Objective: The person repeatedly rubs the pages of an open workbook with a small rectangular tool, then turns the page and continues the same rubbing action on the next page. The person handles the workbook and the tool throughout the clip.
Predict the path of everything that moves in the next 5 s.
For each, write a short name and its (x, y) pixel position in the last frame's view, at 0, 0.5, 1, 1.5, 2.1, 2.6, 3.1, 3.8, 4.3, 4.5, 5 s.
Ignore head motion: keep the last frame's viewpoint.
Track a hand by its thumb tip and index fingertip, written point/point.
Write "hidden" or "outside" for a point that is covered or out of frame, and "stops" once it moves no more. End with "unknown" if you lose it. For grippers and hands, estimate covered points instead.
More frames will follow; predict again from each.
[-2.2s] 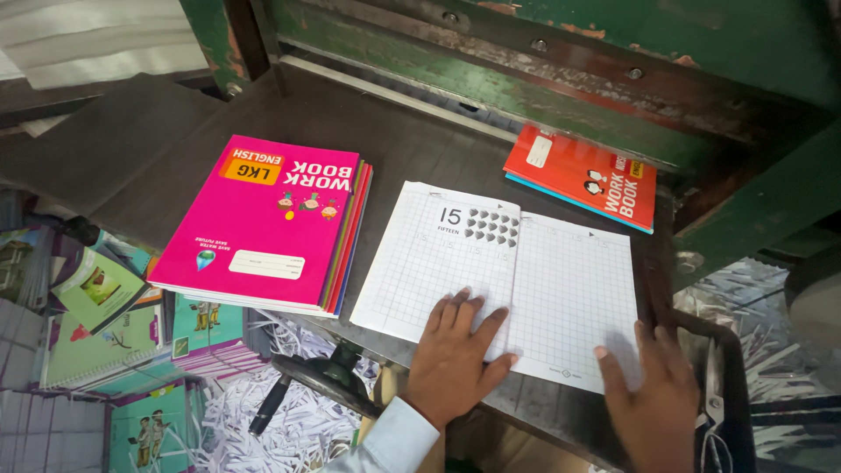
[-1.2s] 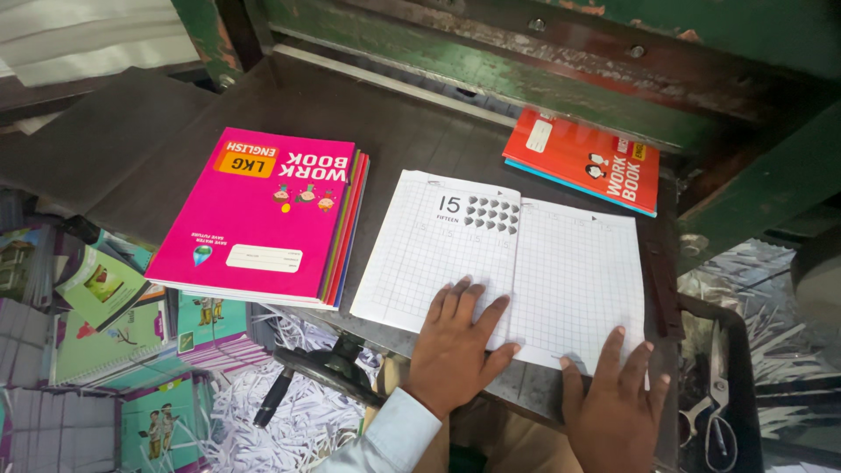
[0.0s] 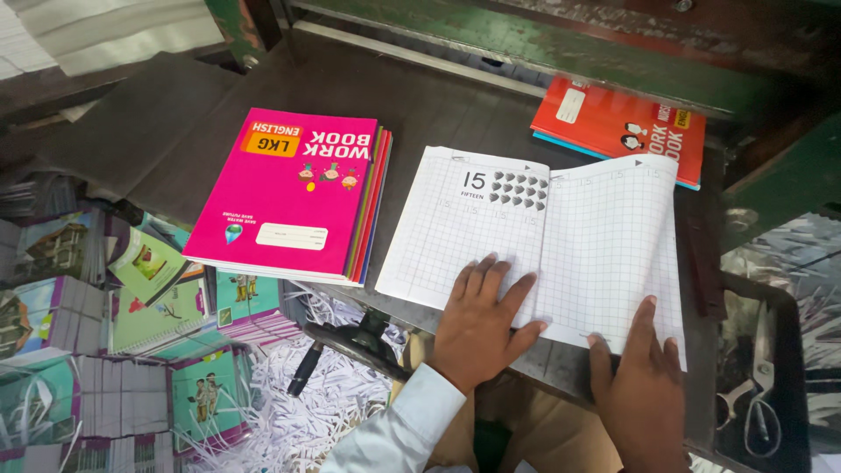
left hand: (545, 324)/(530, 274) (548, 327)/(530, 273) (462, 283)/(456, 237) (429, 259)/(440, 236) (436, 258)/(454, 237) (453, 266)/(420, 232) (431, 255)/(425, 224) (429, 276)/(434, 258) (442, 278)/(440, 257) (478, 282)/(439, 259) (491, 287)/(469, 248)
right hand: (595, 342)/(653, 301) (586, 332)/(641, 290) (567, 324)/(627, 277) (548, 321)/(609, 269) (505, 329)/(529, 268) (504, 331)/(520, 276) (504, 334)/(538, 267) (499, 337)/(539, 270) (497, 341)/(541, 272) (498, 340)/(542, 270) (543, 310)/(562, 263)

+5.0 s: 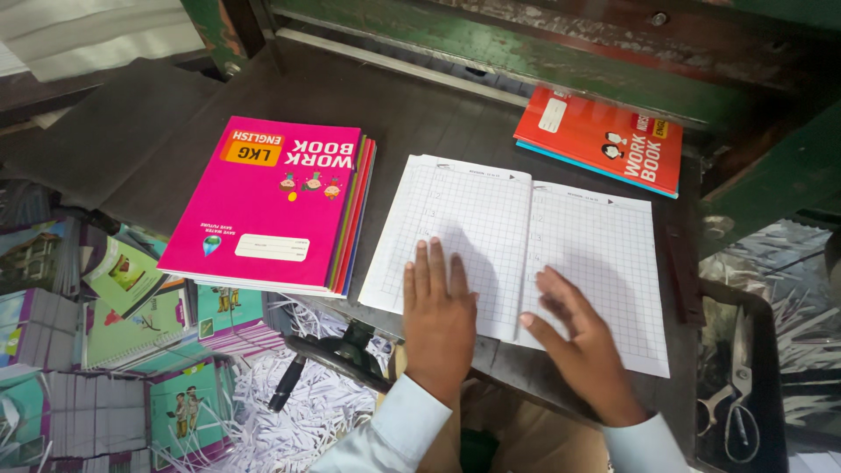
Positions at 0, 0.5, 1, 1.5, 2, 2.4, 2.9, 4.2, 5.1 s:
dark brown rectangular rubbing tool: (683, 275) (683, 275) (687, 275) (642, 245) (523, 274) (516, 276) (515, 267) (516, 195) (524, 166)
left hand: (474, 296)/(452, 257) (489, 309)/(476, 268) (513, 344)/(475, 262) stops
right hand: (526, 318)/(545, 271) (645, 276)/(664, 259) (675, 284)/(685, 263) (653, 277)/(654, 244) (552, 300)/(529, 274) (543, 307)/(526, 281) (542, 292)/(521, 275) (543, 214)/(527, 203) (549, 180)/(535, 171)

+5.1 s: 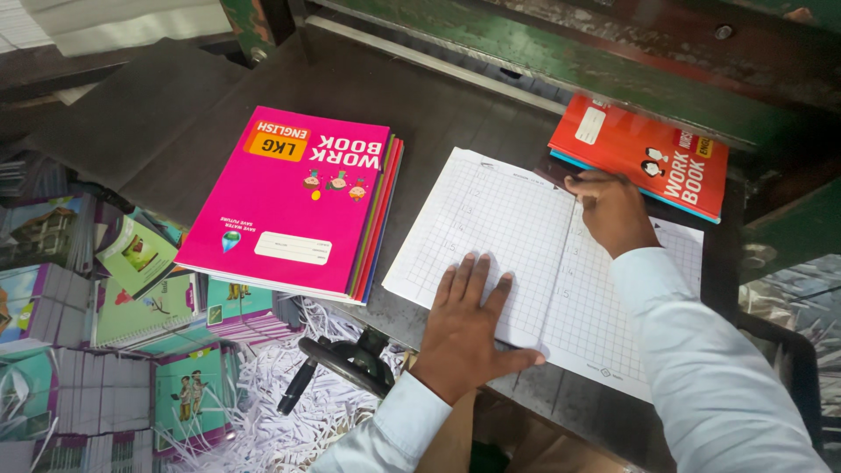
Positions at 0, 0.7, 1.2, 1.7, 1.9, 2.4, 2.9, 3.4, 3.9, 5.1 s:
dark brown rectangular rubbing tool: (565, 180) (564, 188) (561, 205) (560, 225) (558, 233) (554, 259) (550, 282) (548, 306) (544, 332) (557, 352)
right hand: (584, 193)/(569, 183) (579, 204)/(577, 181) (583, 217)/(569, 197) (584, 237)/(566, 217) (581, 247)/(564, 226) (578, 275)/(559, 251) (574, 296)/(555, 272) (572, 319)/(552, 295) (573, 347)/(548, 319) (590, 373)/(560, 339)

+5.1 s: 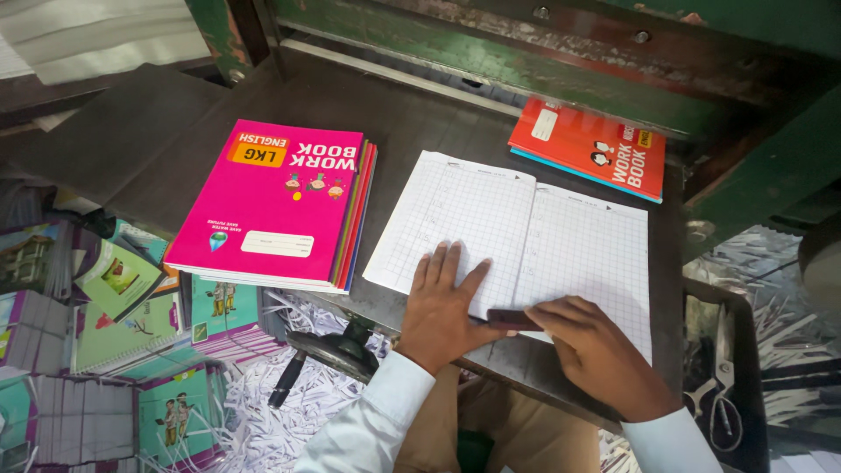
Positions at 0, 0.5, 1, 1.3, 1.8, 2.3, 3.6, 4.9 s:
dark brown rectangular rubbing tool: (526, 321) (616, 272) (669, 266) (667, 264) (672, 275) stops
left hand: (510, 335)/(483, 259) (513, 333)/(481, 262) (513, 333)/(479, 262) (513, 334)/(478, 262) (515, 332)/(479, 261) (515, 332)/(480, 262) (586, 347)/(583, 310) (471, 252)/(448, 232)
right hand: (558, 340)/(529, 311) (624, 292)/(621, 272) (664, 275)/(669, 267) (664, 277)/(665, 268) (594, 294)/(634, 252) (569, 310)/(626, 255) (597, 289)/(627, 240) (554, 299)/(576, 260)

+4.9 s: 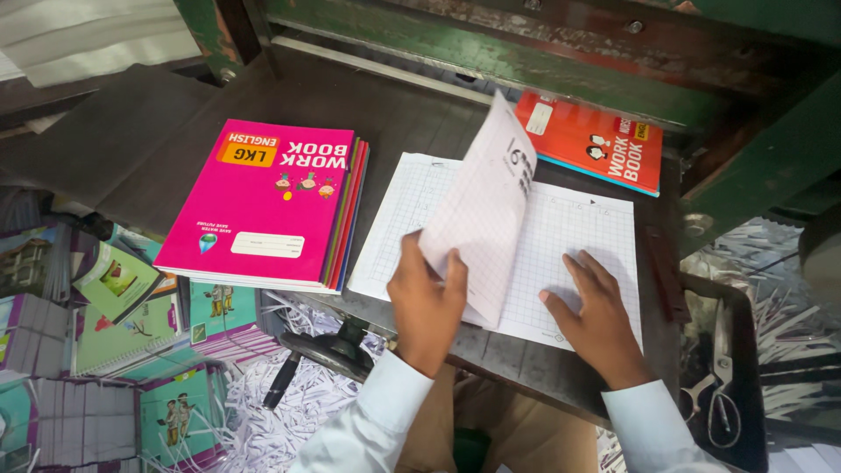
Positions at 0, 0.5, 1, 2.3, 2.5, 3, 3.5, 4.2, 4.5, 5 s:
left hand: (456, 253)/(432, 234) (407, 267)/(401, 221) (409, 275)/(405, 267) (388, 267)/(387, 257) (389, 269)/(388, 257) (392, 270)/(387, 254) (487, 288)/(488, 251) (471, 284)/(474, 273) stops
right hand: (544, 299)/(567, 259) (545, 299)/(559, 268) (545, 298)/(557, 267) (509, 280)/(509, 249) (508, 283)/(502, 249) (508, 284)/(497, 252) (506, 284)/(498, 255) (507, 279)/(508, 246) (548, 275)/(550, 243) (571, 283)/(559, 248)

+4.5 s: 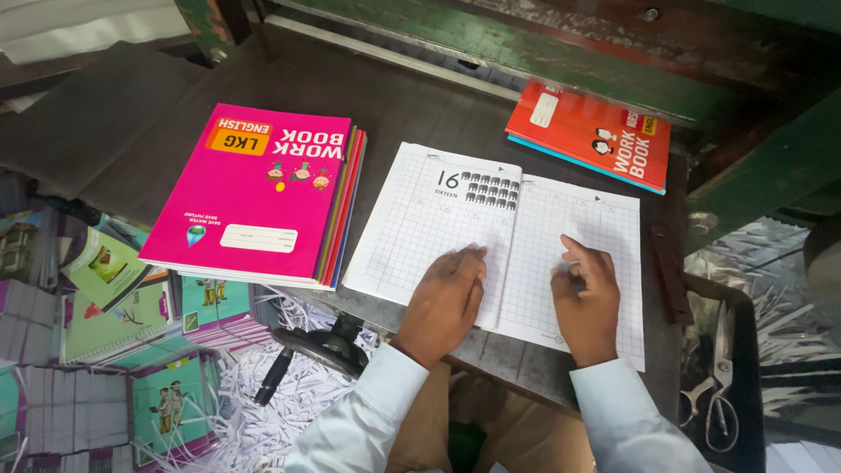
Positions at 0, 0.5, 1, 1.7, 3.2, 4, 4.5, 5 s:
dark brown rectangular rubbing tool: (669, 275) (669, 275) (669, 275) (675, 272) (550, 242) (517, 250) (513, 233) (510, 211)
left hand: (478, 279)/(481, 270) (479, 283)/(480, 274) (479, 282)/(482, 273) (481, 288)/(490, 265) (491, 295)/(492, 269) stops
right hand: (557, 272)/(562, 239) (581, 280)/(570, 245) (658, 283)/(649, 237) (663, 280)/(678, 257) (564, 263)/(554, 234) (548, 275)/(520, 255) (543, 257)/(515, 239) (541, 234)/(515, 219)

